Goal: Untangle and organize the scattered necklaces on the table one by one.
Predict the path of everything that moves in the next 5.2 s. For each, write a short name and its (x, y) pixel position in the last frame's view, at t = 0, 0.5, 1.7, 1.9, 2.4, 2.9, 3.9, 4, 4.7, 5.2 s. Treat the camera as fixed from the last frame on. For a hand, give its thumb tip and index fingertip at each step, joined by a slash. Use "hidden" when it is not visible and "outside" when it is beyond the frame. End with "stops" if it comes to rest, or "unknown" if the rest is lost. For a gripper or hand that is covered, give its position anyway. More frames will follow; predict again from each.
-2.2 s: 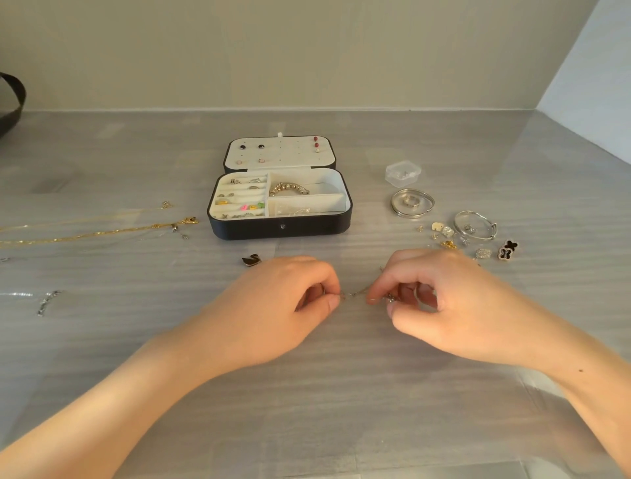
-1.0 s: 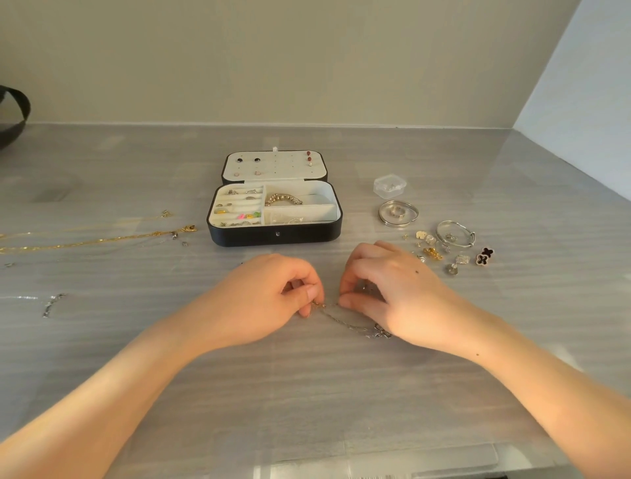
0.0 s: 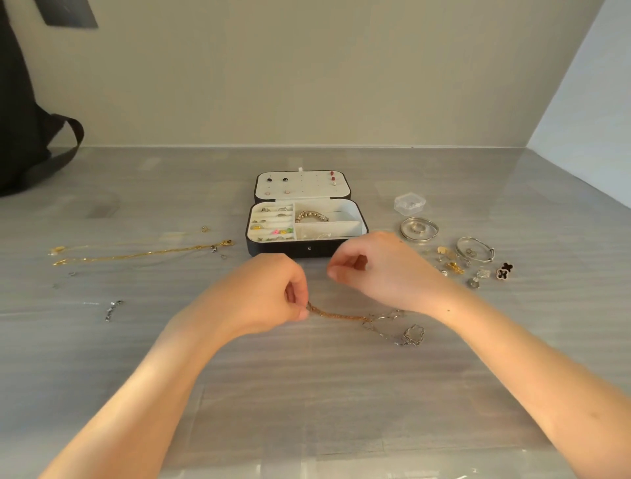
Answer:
rose-gold necklace with black swan pendant: (330, 315) (328, 308) (350, 313) (351, 314) (355, 299) (361, 302) (377, 292) (378, 293) (375, 292) (336, 298)
silver link necklace: (389, 330) (378, 326) (390, 333) (389, 333) (394, 329) (396, 326) (387, 318) (388, 320) (387, 316) (380, 317)
left hand: (310, 312)/(307, 309) (318, 275)/(315, 279) (344, 309)/(340, 315) (342, 314)/(330, 320) (343, 270)/(344, 273) (396, 260)/(404, 261) (342, 298)/(341, 302) (336, 296)/(336, 296) (319, 303)/(318, 301) (312, 297)/(311, 301)
right hand: (324, 269)/(324, 275) (344, 268)/(339, 278) (368, 313)/(372, 315) (369, 313)/(373, 317) (366, 316)/(375, 317) (386, 312)/(372, 319) (409, 300)/(401, 282) (413, 299)/(404, 279) (401, 249)/(404, 253) (339, 264)/(306, 269)

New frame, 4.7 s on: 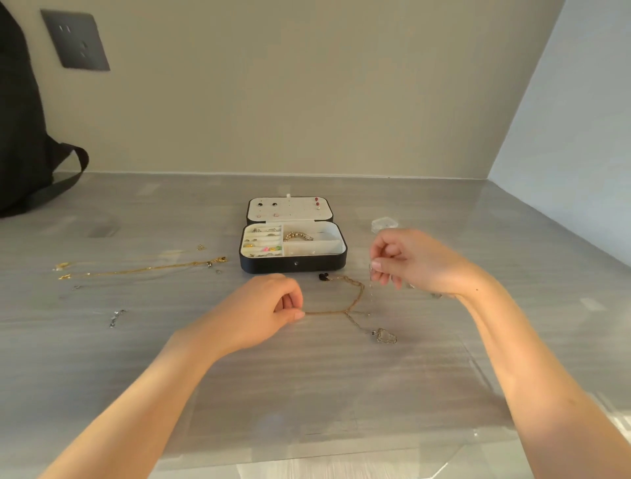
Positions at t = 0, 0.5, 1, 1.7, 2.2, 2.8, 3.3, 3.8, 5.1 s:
rose-gold necklace with black swan pendant: (353, 301) (318, 308) (323, 272) (386, 246) (234, 314) hidden hidden outside hidden
silver link necklace: (363, 321) (357, 322) (347, 317) (347, 317) (347, 317) (347, 317) (347, 317) (347, 317) (343, 313)
left hand: (304, 311)/(303, 309) (297, 305)/(296, 308) (310, 256)/(320, 263) (270, 237)/(274, 250) (272, 218)/(265, 234) (163, 232)/(155, 261) (45, 277)/(60, 307) (40, 347)/(33, 352) (299, 284)/(294, 291)
right hand: (374, 263)/(375, 266) (321, 276)/(292, 281) (321, 274)/(314, 284) (373, 240)/(378, 250) (255, 254)/(251, 244) (178, 111)/(167, 133) (123, 147)/(105, 165) (217, 310)/(221, 327) (372, 332)/(385, 328)

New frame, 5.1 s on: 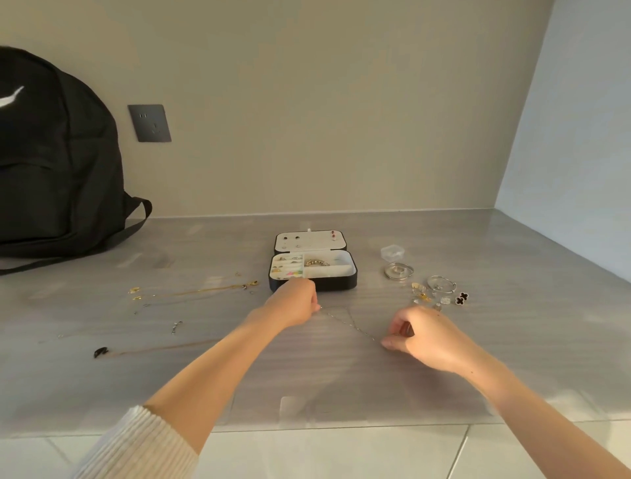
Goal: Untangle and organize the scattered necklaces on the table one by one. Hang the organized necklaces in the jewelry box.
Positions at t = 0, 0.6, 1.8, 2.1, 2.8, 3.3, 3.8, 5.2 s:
silver link necklace: (353, 322) (336, 306) (333, 285) (292, 314) (278, 317) (285, 307) (244, 288) (224, 364)
left hand: (318, 301)/(313, 307) (270, 306)/(278, 303) (263, 277)/(262, 273) (259, 265)/(260, 261) (300, 213)/(313, 239) (282, 233)/(281, 228) (180, 242)/(182, 249) (251, 248)/(262, 251)
right hand: (378, 339)/(389, 335) (402, 306)/(394, 306) (398, 276)/(385, 275) (339, 336)/(336, 326) (295, 294)/(293, 277) (275, 274)/(263, 292) (282, 320)/(281, 343) (348, 232)/(353, 243)

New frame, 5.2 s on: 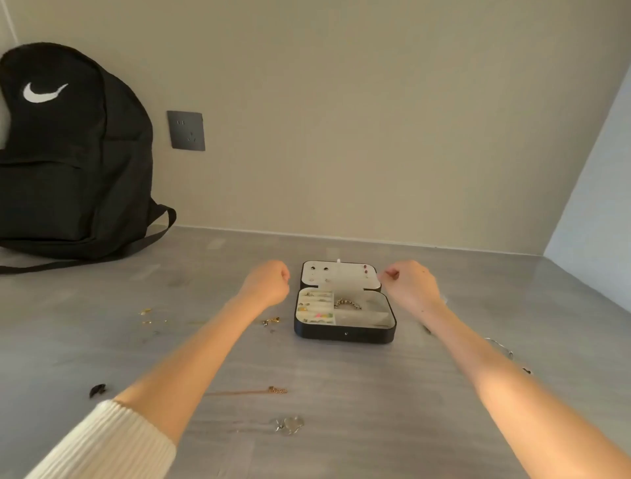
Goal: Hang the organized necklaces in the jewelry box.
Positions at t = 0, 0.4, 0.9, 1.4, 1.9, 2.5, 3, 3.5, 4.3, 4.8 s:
rose-gold necklace with black swan pendant: (217, 393) (217, 393) (217, 393) (217, 393) (217, 393) (217, 393) (217, 393) (217, 393) (248, 390) (241, 345)
black jewelry box with white lining: (343, 304) (345, 307) (377, 330) (379, 342) (379, 341) (378, 347) (373, 352) stops
left hand: (277, 279)/(289, 285) (304, 280)/(308, 277) (320, 298)/(323, 284) (319, 307)/(333, 303) (309, 319)/(327, 313) (310, 310)/(320, 308) (268, 322)/(274, 324) (249, 345)/(254, 345) (246, 376)/(245, 372) (237, 336)/(240, 355)
right hand: (387, 274)/(395, 289) (343, 255)/(344, 260) (362, 268)/(361, 274) (376, 260)/(373, 265) (378, 261)/(371, 266) (393, 321)/(392, 330) (388, 334)/(386, 335) (396, 273)/(388, 283) (294, 381)/(285, 375) (257, 329)/(253, 334)

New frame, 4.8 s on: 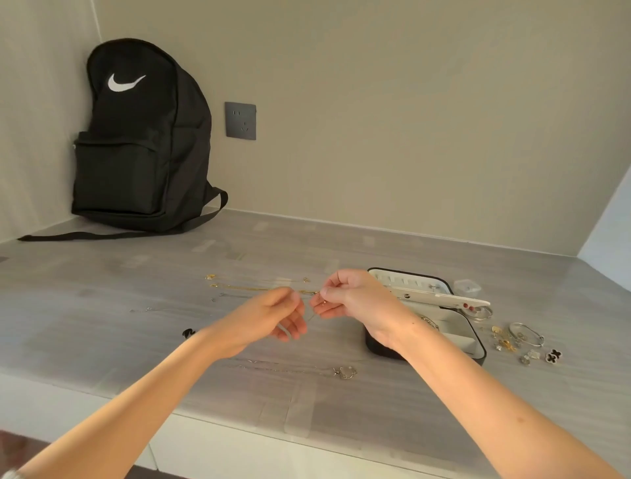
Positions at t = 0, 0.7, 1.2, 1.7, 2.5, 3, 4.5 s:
rose-gold necklace with black swan pendant: (308, 303) (403, 198) (437, 193) (424, 215) (433, 235) (423, 268) (425, 269)
black jewelry box with white lining: (426, 317) (426, 317) (418, 325) (416, 329) (419, 315) stops
left hand: (302, 297)/(304, 313) (346, 208)/(353, 220) (398, 271)/(400, 275) (407, 287)/(405, 290) (401, 279)/(404, 283) (400, 280)/(402, 284) (404, 275)/(401, 283)
right hand: (321, 292)/(319, 294) (392, 110)/(395, 110) (443, 110)/(452, 111) (446, 150)/(448, 150) (438, 187)/(443, 187) (429, 251)/(421, 250) (431, 269)/(429, 264)

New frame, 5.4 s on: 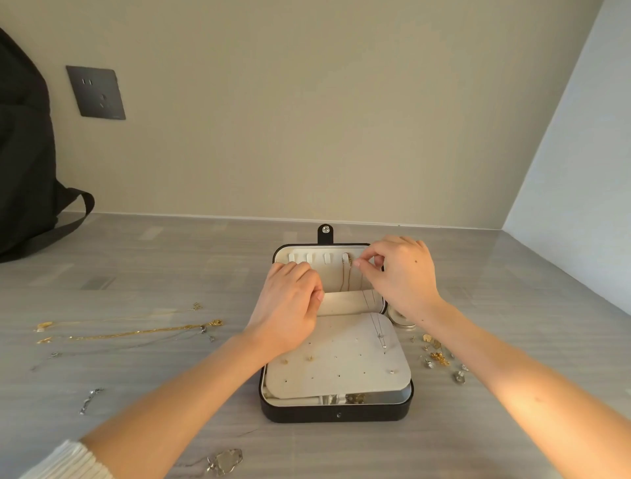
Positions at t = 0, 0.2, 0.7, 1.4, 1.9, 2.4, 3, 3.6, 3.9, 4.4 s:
thin silver necklace with small pendant: (377, 321) (377, 321) (377, 321) (377, 321) (377, 321) (377, 321) (366, 307) (354, 284) (351, 295) (370, 229)
right hand: (354, 257)/(360, 265) (355, 250)/(353, 256) (352, 259)/(348, 264) (374, 283)/(341, 279) (389, 316)/(372, 319) (390, 318)/(393, 330) (383, 348)/(387, 348) (388, 328)/(399, 339) (355, 305)/(357, 310) (381, 190)/(381, 193)

